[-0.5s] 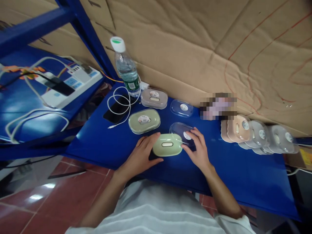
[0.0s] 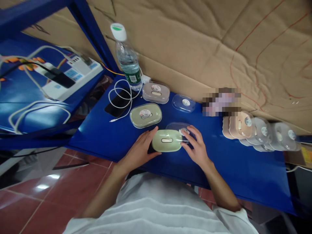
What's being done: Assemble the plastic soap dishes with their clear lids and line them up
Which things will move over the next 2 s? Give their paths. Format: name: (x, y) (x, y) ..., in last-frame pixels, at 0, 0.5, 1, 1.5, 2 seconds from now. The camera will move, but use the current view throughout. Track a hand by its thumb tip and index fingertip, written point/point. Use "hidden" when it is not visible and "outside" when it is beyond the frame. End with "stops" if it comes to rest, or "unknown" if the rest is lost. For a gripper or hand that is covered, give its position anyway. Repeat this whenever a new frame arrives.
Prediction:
green plastic soap dish base: (167, 140) (167, 141) (167, 141) (168, 155) (178, 154)
clear lid with round sticker: (178, 132) (168, 140) (168, 139) (169, 153) (179, 153)
left hand: (159, 151)/(158, 127) (160, 152)/(161, 132) (159, 151)/(161, 132) (158, 163)/(162, 145) (148, 145)/(147, 128)
right hand: (181, 143)/(182, 131) (171, 152)/(167, 143) (173, 151)/(172, 139) (173, 166)/(170, 155) (181, 166)/(183, 153)

